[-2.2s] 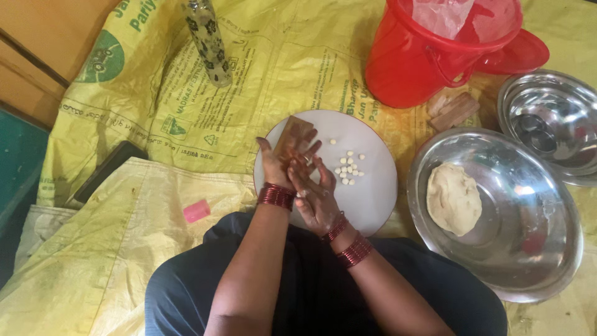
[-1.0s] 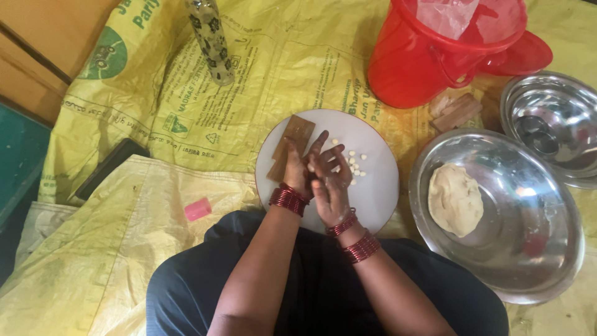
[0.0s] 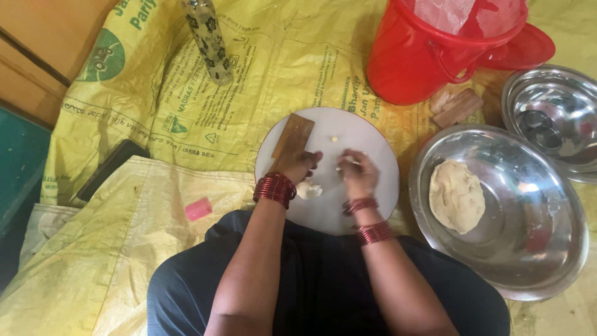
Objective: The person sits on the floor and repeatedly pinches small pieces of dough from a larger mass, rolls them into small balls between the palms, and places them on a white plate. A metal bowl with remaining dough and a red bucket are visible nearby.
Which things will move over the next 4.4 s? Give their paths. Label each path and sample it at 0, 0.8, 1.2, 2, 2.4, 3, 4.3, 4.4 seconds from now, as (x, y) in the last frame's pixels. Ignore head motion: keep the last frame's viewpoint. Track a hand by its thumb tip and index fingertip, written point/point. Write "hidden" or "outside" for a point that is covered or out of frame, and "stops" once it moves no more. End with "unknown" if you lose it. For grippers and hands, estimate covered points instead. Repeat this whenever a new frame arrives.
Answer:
small dough ball: hidden hidden hidden (321, 166) (289, 161) (298, 165) hidden hidden
left hand: (323, 155)/(318, 162) (309, 200)/(308, 180) (313, 191)/(312, 183) (314, 155)/(317, 152) (254, 133)/(301, 119) (256, 137)/(294, 125) (276, 136)/(320, 129) (263, 136)/(303, 124)
right hand: (340, 159)/(345, 150) (315, 185)/(316, 183) (317, 186)/(319, 180) (330, 165)/(327, 159) (298, 184)/(296, 162) (303, 189)/(302, 159) (311, 186)/(306, 152) (304, 192)/(296, 162)

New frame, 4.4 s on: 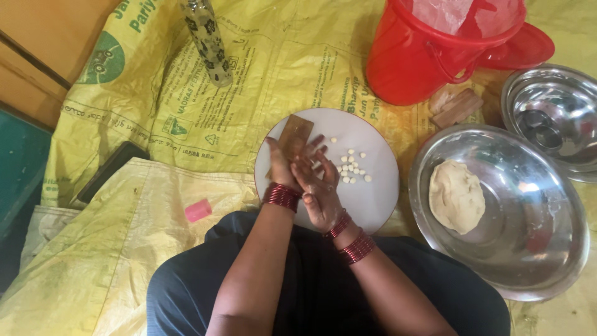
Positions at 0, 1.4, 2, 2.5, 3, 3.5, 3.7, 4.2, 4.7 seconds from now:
small dough ball: hidden hidden (309, 163) (309, 164) (296, 166) (303, 166) (325, 166) (365, 167) (362, 175)
left hand: (263, 139)/(304, 126) (319, 161)/(323, 161) (303, 144)/(310, 154) (286, 130)/(318, 139) (259, 133)/(304, 122) (262, 139)/(304, 128) (271, 141)/(313, 133) (277, 137)/(311, 138) (318, 156)/(323, 162)
right hand: (305, 195)/(296, 164) (324, 168)/(326, 163) (314, 189)/(316, 183) (317, 170)/(319, 159) (303, 188)/(303, 161) (308, 184)/(309, 154) (304, 182)/(299, 165) (370, 165)/(369, 158) (363, 178)/(364, 173)

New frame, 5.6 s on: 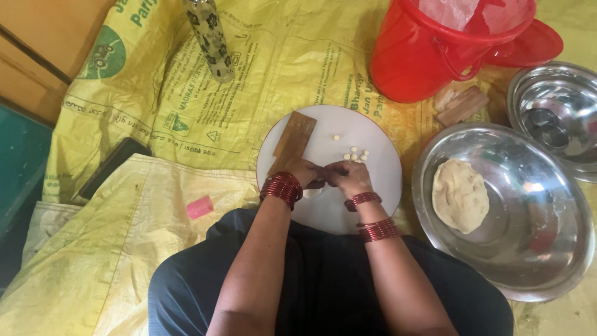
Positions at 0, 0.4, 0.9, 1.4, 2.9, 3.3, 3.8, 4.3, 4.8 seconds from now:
small dough ball: hidden hidden (309, 168) hidden (329, 180) hidden hidden hidden (310, 174)
left hand: (325, 173)/(326, 173) (317, 156)/(321, 157) (306, 143)/(316, 147) (307, 151)/(308, 158) (318, 190)/(315, 181) (290, 133)/(322, 136) (259, 137)/(296, 126) (262, 141)/(302, 127) (268, 147)/(307, 134)
right hand: (328, 173)/(327, 170) (318, 184)/(318, 180) (319, 170)/(318, 153) (370, 158)/(374, 156) (331, 175)/(324, 170) (314, 171)/(313, 162) (299, 195)/(291, 164) (309, 186)/(300, 165) (328, 188)/(313, 167)

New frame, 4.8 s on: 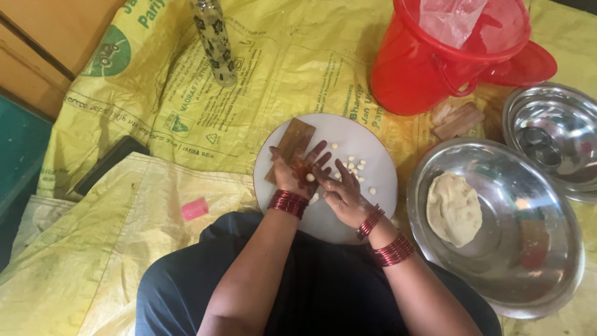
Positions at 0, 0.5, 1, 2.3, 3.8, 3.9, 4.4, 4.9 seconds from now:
small dough ball: (310, 177) (371, 168) hidden hidden hidden hidden hidden hidden
small dough ball: hidden hidden hidden hidden (316, 166) (325, 165) (358, 182) hidden
left hand: (270, 148)/(309, 138) (323, 173)/(314, 161) (318, 197)/(315, 185) (308, 136)/(342, 140) (277, 135)/(328, 121) (282, 136)/(332, 125) (280, 138)/(318, 134) (308, 137)/(330, 144)
right hand: (327, 192)/(313, 171) (368, 162)/(370, 164) (353, 170)/(352, 171) (321, 182)/(325, 174) (322, 192)/(319, 158) (337, 179)/(329, 156) (353, 184)/(359, 182) (379, 167)/(376, 162)

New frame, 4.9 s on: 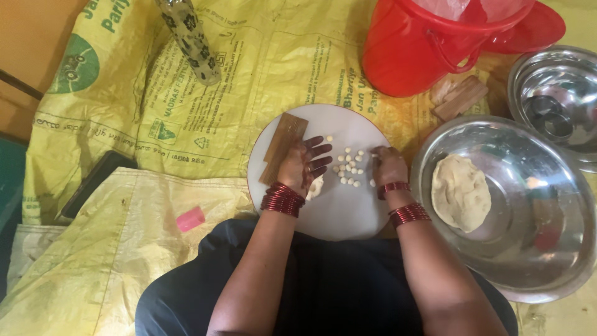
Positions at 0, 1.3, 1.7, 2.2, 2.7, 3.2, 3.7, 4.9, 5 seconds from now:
small dough ball: hidden hidden (343, 170) (345, 152) (366, 165) stops
left hand: (297, 135)/(322, 139) (314, 154)/(323, 153) (304, 147)/(317, 141) (303, 134)/(315, 141) (323, 196)/(311, 170) (310, 202)/(306, 185) (307, 186)/(304, 181) (249, 138)/(294, 120) (247, 137)/(292, 119)
right hand: (376, 157)/(373, 152) (326, 180)/(328, 177) (336, 162)/(332, 158) (346, 144)/(345, 142) (365, 166)/(368, 161) (312, 194)/(313, 185) (329, 180)/(321, 177) (318, 207)/(293, 170) (322, 198)/(300, 163)

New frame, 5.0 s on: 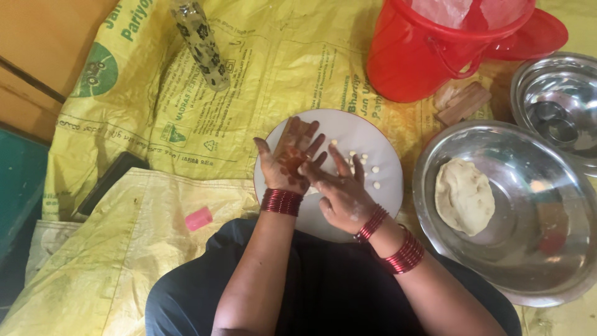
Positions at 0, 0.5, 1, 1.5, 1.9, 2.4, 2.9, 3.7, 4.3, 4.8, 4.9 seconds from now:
small lump of dough: hidden hidden (307, 190) (307, 190) (307, 190) (307, 190) (317, 184) (330, 175) (316, 179) (318, 178) (312, 178)
small dough ball: hidden (325, 172) (338, 164) (334, 168) (347, 164) (362, 159) (376, 154) hidden hidden hidden hidden
small pinch of dough: hidden hidden hidden hidden hidden hidden hidden hidden (339, 176) (369, 157) (371, 156)
left hand: (253, 139)/(298, 121) (302, 133)/(335, 136) (329, 156)/(328, 145) (323, 158)/(327, 165) (304, 138)/(311, 145) (326, 166)/(318, 166) (311, 188)/(307, 176) (338, 182)/(333, 168) (321, 178)/(319, 173) (323, 156)/(327, 155) (314, 155)/(322, 153)
right hand: (327, 200)/(305, 165) (325, 176)/(324, 167) (338, 169)/(341, 159) (335, 171)/(337, 166) (319, 195)/(308, 183) (323, 176)/(323, 153) (373, 157)/(377, 154) (339, 170)/(339, 171) (342, 172)/(337, 167) (375, 147)/(364, 148) (377, 154)/(369, 147)

